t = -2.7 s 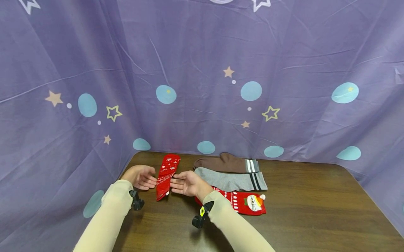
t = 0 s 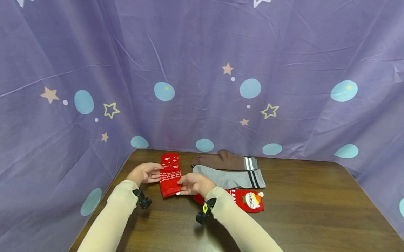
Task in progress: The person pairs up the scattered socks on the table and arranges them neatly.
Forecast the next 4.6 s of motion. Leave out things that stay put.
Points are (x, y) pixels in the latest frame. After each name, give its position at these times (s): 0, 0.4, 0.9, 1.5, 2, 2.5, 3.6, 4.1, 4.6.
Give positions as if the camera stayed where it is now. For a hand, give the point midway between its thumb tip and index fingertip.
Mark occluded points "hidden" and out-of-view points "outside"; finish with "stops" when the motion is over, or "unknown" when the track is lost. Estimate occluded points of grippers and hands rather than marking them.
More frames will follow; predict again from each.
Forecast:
red sock with white snowflakes: (170, 174) (169, 174) (170, 173) (172, 172) (174, 172) (176, 171) (178, 168) (179, 169) (182, 170)
left hand: (160, 169) (157, 171) (162, 170) (164, 168) (165, 164) (164, 159) (159, 157) (159, 159) (161, 161)
right hand: (171, 182) (172, 181) (171, 180) (175, 180) (178, 178) (183, 180) (189, 172) (193, 170) (198, 170)

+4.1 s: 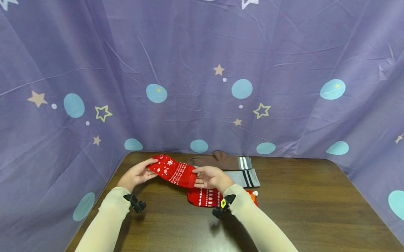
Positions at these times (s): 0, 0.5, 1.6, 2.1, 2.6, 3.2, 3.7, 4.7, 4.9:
red sock with white snowflakes: (174, 171) (176, 171) (191, 173) (202, 175) (211, 179) (214, 184) (218, 190) (219, 200) (219, 203)
left hand: (153, 161) (155, 163) (165, 165) (173, 169) (180, 174) (182, 181) (185, 186) (187, 197) (186, 199)
right hand: (187, 172) (192, 171) (208, 169) (219, 171) (228, 173) (234, 176) (238, 183) (240, 193) (240, 194)

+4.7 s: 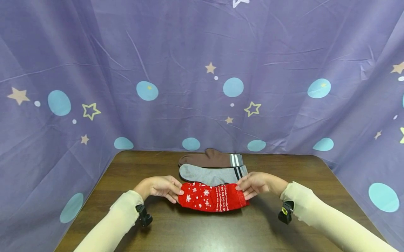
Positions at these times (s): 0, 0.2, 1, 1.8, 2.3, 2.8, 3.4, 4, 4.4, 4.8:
red sock with white snowflakes: (211, 197) (211, 200) (213, 211) (213, 219) (213, 218) (212, 213) (213, 213) (214, 215) (214, 212) (213, 206)
left hand: (179, 195) (179, 197) (178, 207) (177, 214) (179, 210) (180, 204) (180, 204) (180, 206) (179, 204) (180, 201)
right hand: (232, 189) (232, 191) (235, 202) (235, 209) (235, 210) (235, 205) (235, 204) (236, 205) (238, 204) (238, 202)

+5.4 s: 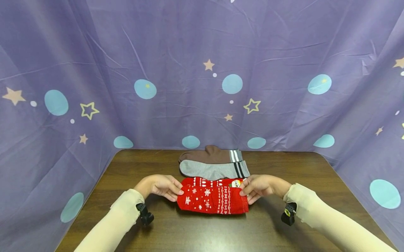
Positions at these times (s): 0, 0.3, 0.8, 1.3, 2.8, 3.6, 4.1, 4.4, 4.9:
red sock with white snowflakes: (212, 200) (212, 196) (212, 191) (213, 188) (215, 190) stops
left hand: (178, 193) (178, 191) (178, 185) (180, 181) (182, 186) stops
right hand: (236, 195) (236, 191) (235, 186) (235, 183) (236, 185) stops

